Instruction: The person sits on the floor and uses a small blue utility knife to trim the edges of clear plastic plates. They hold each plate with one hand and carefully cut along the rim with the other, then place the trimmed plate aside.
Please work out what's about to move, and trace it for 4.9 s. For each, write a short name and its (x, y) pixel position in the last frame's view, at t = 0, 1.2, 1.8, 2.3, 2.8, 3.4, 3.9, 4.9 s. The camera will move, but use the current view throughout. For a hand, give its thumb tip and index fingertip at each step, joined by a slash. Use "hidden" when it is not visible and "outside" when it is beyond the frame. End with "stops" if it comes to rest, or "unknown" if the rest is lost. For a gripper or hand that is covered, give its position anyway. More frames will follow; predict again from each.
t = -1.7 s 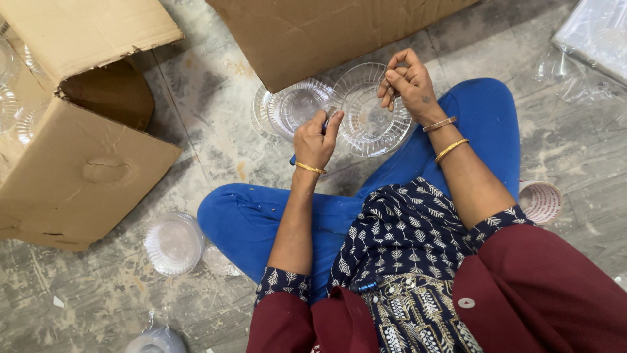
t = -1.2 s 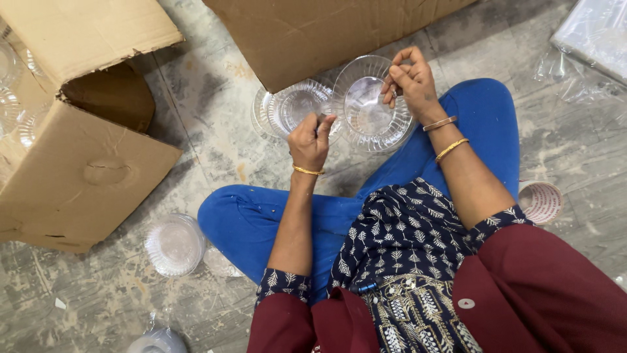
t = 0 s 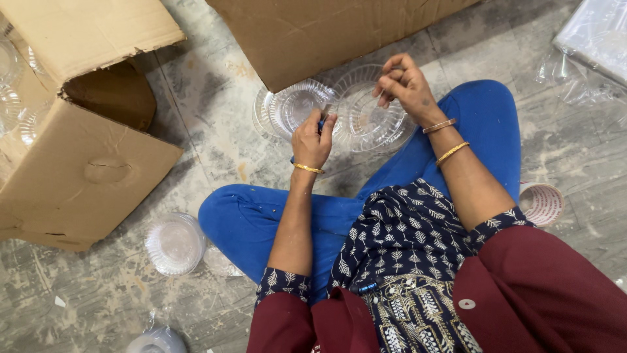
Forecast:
clear ribbed plastic plate: (367, 108) (367, 113) (368, 122) (366, 107) (367, 104) (366, 105) stops
right hand: (384, 77)/(386, 68) (380, 84)/(377, 83) (375, 94)/(369, 98) (386, 75)/(380, 79) (387, 74)/(382, 79) (384, 76)/(381, 81) (382, 80)/(378, 83) (381, 81)/(377, 84)

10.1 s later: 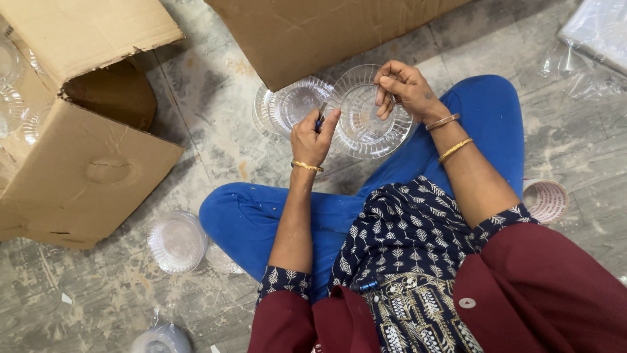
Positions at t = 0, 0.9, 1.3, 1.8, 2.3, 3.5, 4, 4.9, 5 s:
small blue utility knife: (317, 126) (318, 126) (320, 127) (318, 124) (313, 122) (212, 250) (184, 175) (278, 132) (285, 134)
clear ribbed plastic plate: (370, 111) (370, 111) (370, 112) (370, 113) (369, 109) (180, 232) (174, 234) stops
left hand: (337, 111)/(321, 130) (336, 111)/(326, 128) (337, 112)/(324, 130) (346, 119)/(320, 128) (331, 110)/(325, 108) (166, 248)/(162, 257) (143, 150)/(138, 153) (246, 97)/(245, 102) (252, 100)/(249, 101)
right hand: (383, 78)/(378, 81) (382, 78)/(379, 81) (383, 79)/(378, 83) (383, 80)/(378, 84) (382, 76)/(378, 79) (388, 52)/(387, 58) (422, 87)/(407, 86) (327, 97)/(323, 50) (318, 73)/(321, 35)

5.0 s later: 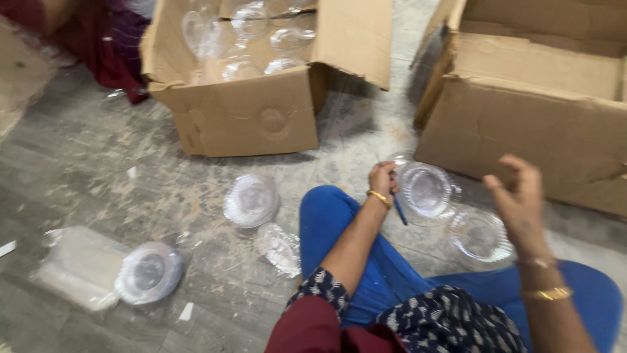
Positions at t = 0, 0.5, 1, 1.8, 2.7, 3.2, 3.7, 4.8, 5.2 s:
small blue utility knife: (397, 201) (396, 198) (396, 200) (395, 198) (418, 185) (446, 214) (452, 234) (444, 267) (448, 259)
clear ribbed plastic plate: (481, 234) (481, 234) (476, 236) (483, 233) (494, 230) (521, 228) (519, 272) (551, 290) (544, 290)
left hand: (395, 161)/(391, 161) (398, 162)/(394, 163) (398, 162)/(393, 163) (399, 162)/(393, 164) (436, 186)/(429, 171) (467, 209)/(474, 179) (479, 228)/(498, 203) (476, 262)/(483, 226) (479, 262)/(484, 223)
right hand: (487, 180)/(508, 160) (466, 221)/(503, 207) (486, 222)/(507, 211) (505, 222)/(522, 209) (517, 217)/(526, 214) (552, 230)/(567, 213) (558, 264)/(579, 231) (598, 294)/outside (599, 293)/(620, 266)

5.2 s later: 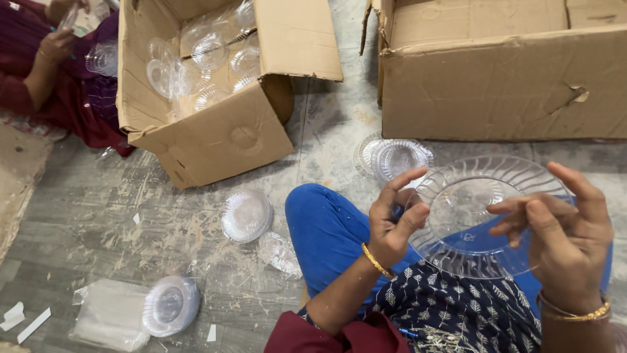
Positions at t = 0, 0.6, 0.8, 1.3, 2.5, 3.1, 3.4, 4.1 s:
small blue utility knife: (398, 212) (393, 206) (394, 212) hidden (422, 211) (416, 202) (417, 203) (421, 201)
clear ribbed plastic plate: (484, 216) (477, 212) (477, 209) (465, 205) (464, 247) (467, 243) (472, 241) (471, 240)
left hand: (424, 207)/(420, 171) (420, 196)/(420, 168) (420, 212)/(411, 171) (401, 210)/(394, 175) (442, 222)/(418, 219) (437, 215)/(415, 210) (447, 215)/(422, 211) (446, 212)/(427, 210)
right hand: (540, 206)/(552, 176) (528, 200)/(539, 162) (526, 200)/(540, 163) (524, 204)/(543, 169) (494, 239)/(478, 208) (508, 226)/(492, 196) (511, 223)/(491, 194) (503, 217)/(490, 191)

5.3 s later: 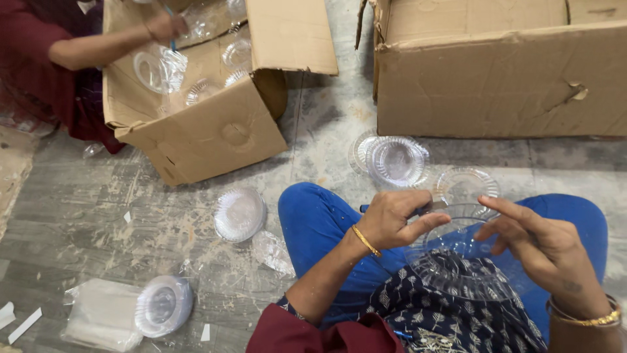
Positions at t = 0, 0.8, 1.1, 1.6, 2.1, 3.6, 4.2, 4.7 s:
small blue utility knife: (402, 209) (406, 207) (405, 210) (404, 212) (407, 209) (411, 217) (417, 220) (416, 237)
clear ribbed plastic plate: (468, 251) (473, 250) (474, 251) (474, 256) (477, 252) (487, 263) (480, 271) (482, 274)
left hand: (445, 222)/(419, 217) (446, 217)/(420, 213) (447, 218)/(424, 215) (443, 223)/(414, 222) (443, 216)/(420, 215) (445, 235)/(423, 229) (444, 254)/(423, 230) (434, 246)/(405, 243)
right hand: (503, 226)/(485, 199) (507, 224)/(490, 198) (510, 225)/(494, 199) (506, 227)/(490, 202) (510, 224)/(493, 198) (517, 223)/(497, 197) (517, 234)/(499, 206) (506, 238)/(488, 211)

